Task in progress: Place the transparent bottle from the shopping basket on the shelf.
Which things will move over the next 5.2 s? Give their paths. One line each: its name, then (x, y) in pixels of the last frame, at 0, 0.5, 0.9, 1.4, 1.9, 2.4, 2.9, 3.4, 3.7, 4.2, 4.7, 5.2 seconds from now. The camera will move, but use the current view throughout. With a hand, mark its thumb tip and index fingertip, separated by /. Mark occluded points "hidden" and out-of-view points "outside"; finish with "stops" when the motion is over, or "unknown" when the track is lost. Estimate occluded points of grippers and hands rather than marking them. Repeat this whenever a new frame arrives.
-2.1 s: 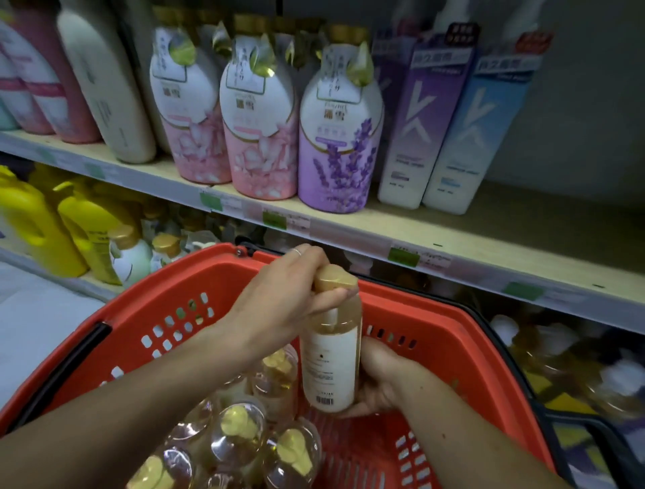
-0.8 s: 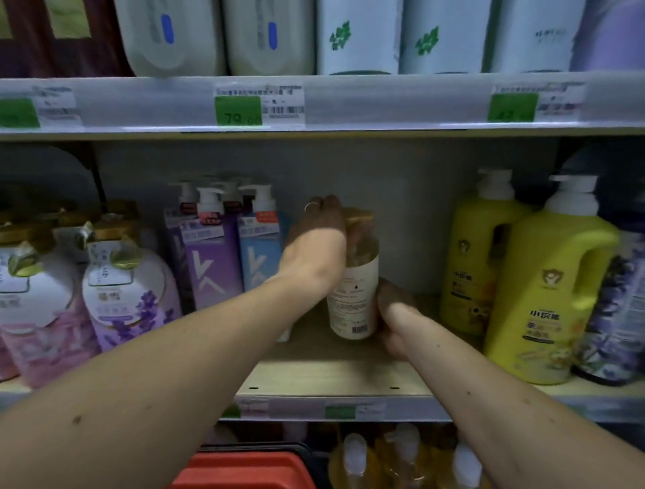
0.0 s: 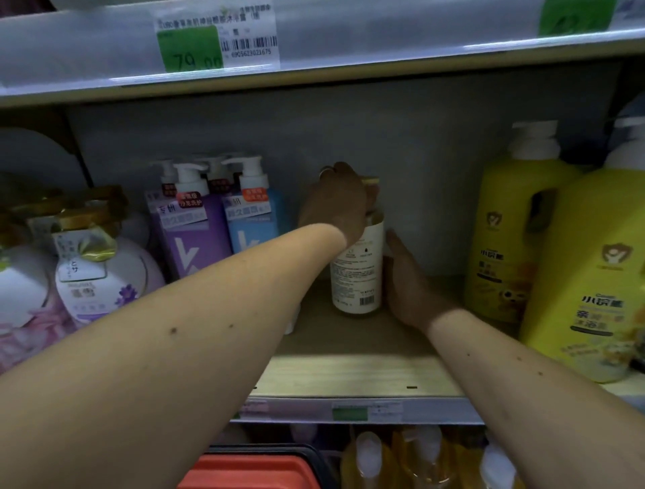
transparent bottle with gold pump: (358, 254) (355, 249) (356, 253) (357, 250) (362, 253) (356, 245) (343, 240) (312, 231) (307, 230) stops
left hand: (368, 184)/(347, 178) (388, 251)/(329, 238) (361, 265)/(338, 244) (376, 298)/(336, 275) (386, 300)/(334, 267) (356, 299)/(329, 268) (350, 296)/(312, 269) (359, 296)/(307, 254) (348, 294)/(300, 259) (348, 289)/(304, 258) (348, 297)/(302, 263) (352, 293)/(302, 261)
right hand: (387, 230)/(359, 244) (389, 230)/(352, 240) (391, 241)/(371, 249) (388, 244)/(367, 257) (395, 247)/(383, 261) (338, 280)/(372, 259) (333, 280)/(354, 250) (309, 259)/(320, 241) (304, 262)/(314, 240) (305, 262)/(314, 240) (306, 268)/(315, 243) (302, 266)/(318, 241)

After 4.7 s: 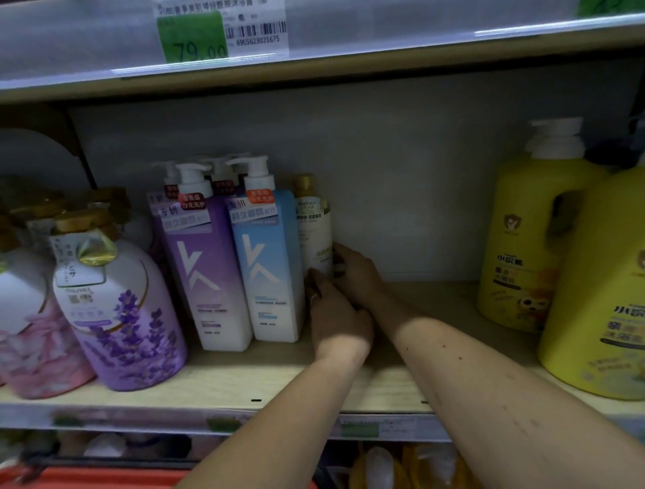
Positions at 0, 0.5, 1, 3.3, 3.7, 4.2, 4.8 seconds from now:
transparent bottle with gold pump: hidden hidden hidden outside outside outside (340, 273)
left hand: (356, 303)/(309, 267) (360, 299)/(308, 265) (359, 303)/(307, 273) outside outside (107, 381)/(93, 322) (324, 182)/(308, 166)

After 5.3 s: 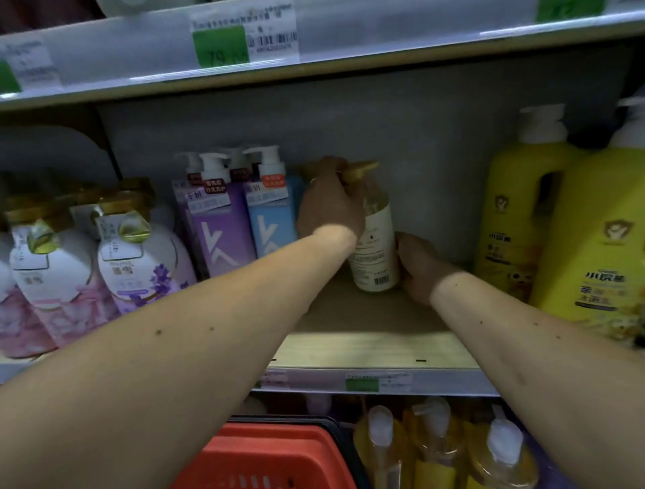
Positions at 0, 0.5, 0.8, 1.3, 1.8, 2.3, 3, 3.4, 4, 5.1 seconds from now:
transparent bottle with gold pump: (372, 234) (372, 230) (376, 228) (370, 227) (367, 224) (362, 222) (358, 219) (359, 217) (359, 218) (365, 213)
left hand: (361, 173)/(348, 164) (374, 175)/(362, 161) (368, 186)/(348, 179) (370, 249)/(354, 232) (378, 252)/(343, 240) (373, 260)/(339, 239) (364, 264)/(349, 258) (364, 262)/(353, 249) (364, 273)/(347, 237) (365, 282)/(346, 235)
right hand: (394, 235)/(380, 243) (382, 271)/(372, 262) (340, 265)/(375, 230) (366, 271)/(378, 234) (358, 279)/(379, 226) (366, 281)/(377, 227) (365, 271)/(375, 238) (362, 267)/(377, 235) (352, 268)/(369, 235) (354, 273)/(380, 220)

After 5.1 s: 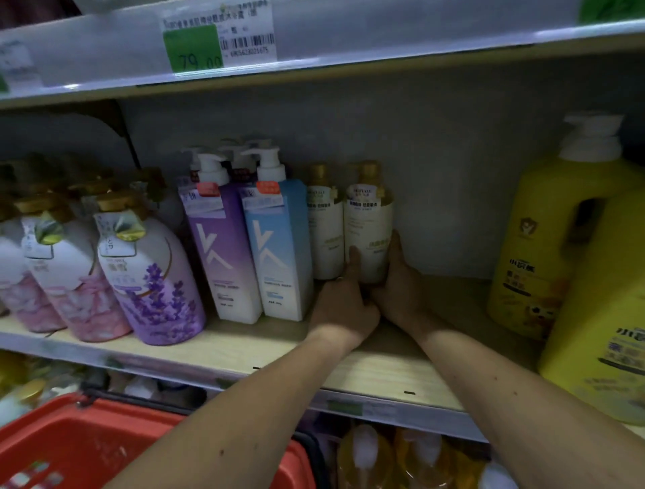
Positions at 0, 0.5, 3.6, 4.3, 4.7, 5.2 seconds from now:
transparent bottle with gold pump: hidden hidden outside (327, 315) (408, 280) (429, 263)
left hand: (366, 295)/(352, 242) (360, 297)/(357, 249) outside (327, 216)/(314, 220) (414, 205)/(384, 204) (457, 182)/(429, 196)
right hand: (357, 282)/(391, 228) (357, 274)/(383, 236) outside (352, 304)/(339, 335) (429, 268)/(411, 290) (459, 254)/(433, 261)

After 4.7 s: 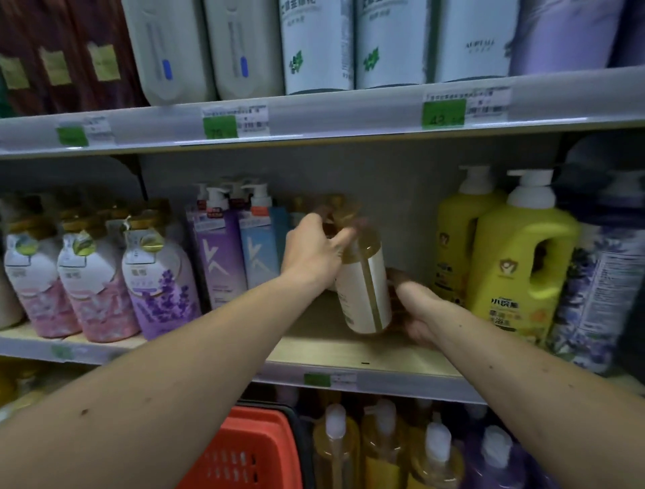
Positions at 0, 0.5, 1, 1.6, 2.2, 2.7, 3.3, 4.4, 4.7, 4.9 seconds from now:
transparent bottle with gold pump: (362, 277) (381, 268) (381, 261) (382, 254) (380, 249) stops
left hand: (359, 221)/(341, 221) (394, 208)/(377, 218) (394, 203)/(378, 210) (388, 292)/(369, 287) (380, 283)/(366, 269) (383, 282)/(359, 267) (382, 281)/(374, 284) (362, 287)/(366, 287) (371, 296)/(371, 285) (374, 292)/(373, 279)
right hand: (380, 271)/(368, 289) (403, 262)/(385, 267) (406, 252)/(397, 252) (405, 254)/(389, 263) (405, 251)/(389, 264) (401, 256)/(394, 267) (400, 252)/(388, 257) (364, 277)/(389, 257) (363, 284)/(389, 262) (364, 286)/(389, 265)

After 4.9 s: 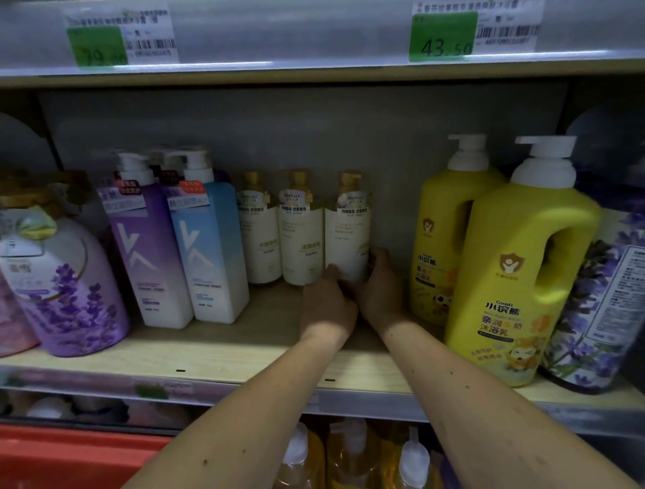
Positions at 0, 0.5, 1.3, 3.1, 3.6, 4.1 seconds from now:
left hand: (344, 289)/(344, 272) (343, 291)/(342, 276) (260, 340)/(268, 314) unknown
right hand: (333, 280)/(363, 255) (335, 281)/(362, 259) (303, 295)/(310, 290) unknown

